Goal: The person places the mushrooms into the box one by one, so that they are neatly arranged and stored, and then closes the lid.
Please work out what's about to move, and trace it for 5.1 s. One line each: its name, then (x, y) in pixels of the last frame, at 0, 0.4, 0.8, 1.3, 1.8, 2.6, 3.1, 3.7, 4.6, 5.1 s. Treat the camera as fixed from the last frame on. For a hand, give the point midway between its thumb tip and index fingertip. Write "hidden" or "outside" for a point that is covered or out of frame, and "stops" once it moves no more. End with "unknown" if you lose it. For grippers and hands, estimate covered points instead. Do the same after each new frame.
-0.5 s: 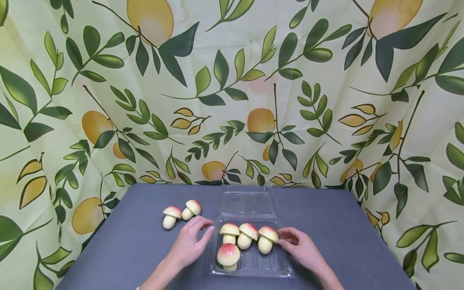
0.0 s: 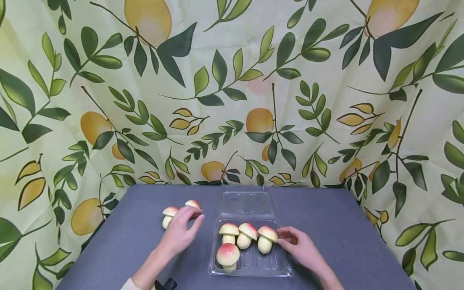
red-capped toy mushroom: (192, 206) (192, 206) (192, 206) (192, 208) (193, 208) (196, 212) (199, 211) (202, 211) (213, 214) (220, 217)
left hand: (204, 218) (203, 211) (199, 206) (198, 205) (200, 206) (202, 209) (205, 207) (209, 208) (220, 211) (227, 215)

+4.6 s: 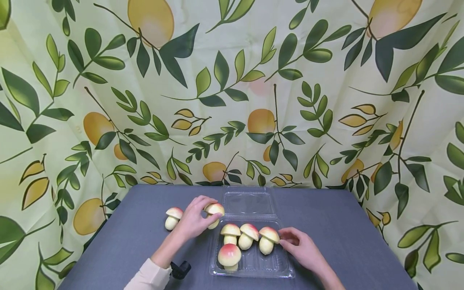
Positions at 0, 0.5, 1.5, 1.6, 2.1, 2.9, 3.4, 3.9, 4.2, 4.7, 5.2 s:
red-capped toy mushroom: (215, 214) (222, 218) (233, 225) (234, 226) (241, 231) (248, 239) (257, 244) (266, 251) (270, 254) (273, 257) (273, 257)
left hand: (221, 212) (228, 215) (240, 223) (241, 225) (247, 230) (255, 240) (262, 246) (272, 251) (275, 254) (279, 258) (279, 259)

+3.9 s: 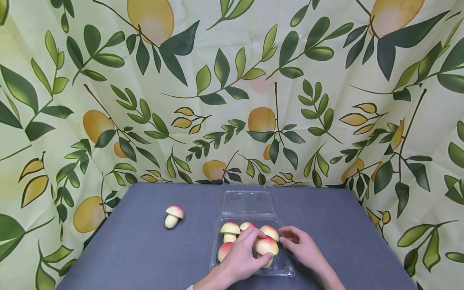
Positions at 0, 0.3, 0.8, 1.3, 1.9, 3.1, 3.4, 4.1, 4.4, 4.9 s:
red-capped toy mushroom: (266, 250) (270, 253) (273, 256) stops
left hand: (272, 250) (275, 253) (279, 257) (279, 258) (269, 250) (227, 226) (217, 219) (199, 211) (192, 209) (185, 206)

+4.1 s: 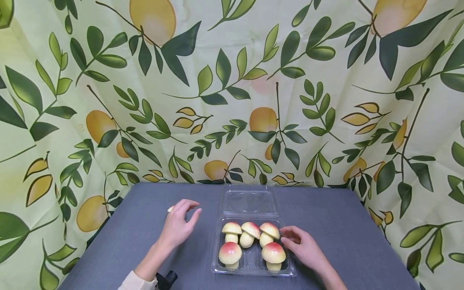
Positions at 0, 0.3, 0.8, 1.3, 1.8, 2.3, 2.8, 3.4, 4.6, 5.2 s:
red-capped toy mushroom: (171, 210) (171, 210) (171, 210) (177, 215) (176, 215) (176, 216) (181, 217) (188, 217) (209, 218) (222, 221)
left hand: (201, 211) (194, 208) (187, 206) (182, 208) (181, 209) (182, 212) (188, 214) (195, 215) (217, 217) (230, 221)

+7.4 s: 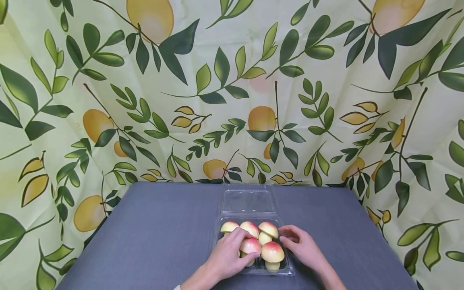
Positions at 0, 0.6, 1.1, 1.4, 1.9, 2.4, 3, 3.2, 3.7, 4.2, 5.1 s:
left hand: (258, 250) (259, 253) (257, 251) (249, 243) (235, 229) (221, 216) (218, 206) (218, 205) (219, 204) stops
right hand: (281, 237) (282, 237) (281, 236) (282, 236) (286, 229) (287, 220) (288, 209) (287, 206) (284, 204) (283, 206) (281, 207)

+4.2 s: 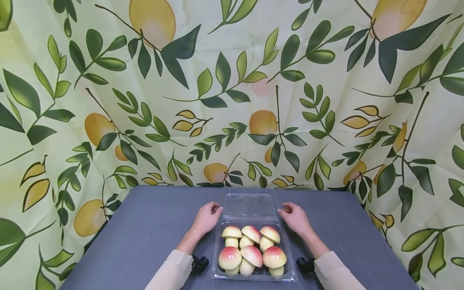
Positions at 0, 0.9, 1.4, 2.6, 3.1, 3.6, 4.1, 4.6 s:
clear plastic box with hinged lid: (252, 234) (251, 233) (252, 231) (251, 223) (250, 222) (251, 223) (251, 230) (251, 236)
left hand: (222, 209) (223, 208) (223, 205) (221, 193) (221, 191) (217, 195) (215, 205) (216, 215)
right hand: (284, 210) (282, 210) (284, 207) (286, 196) (286, 195) (290, 198) (291, 207) (291, 218)

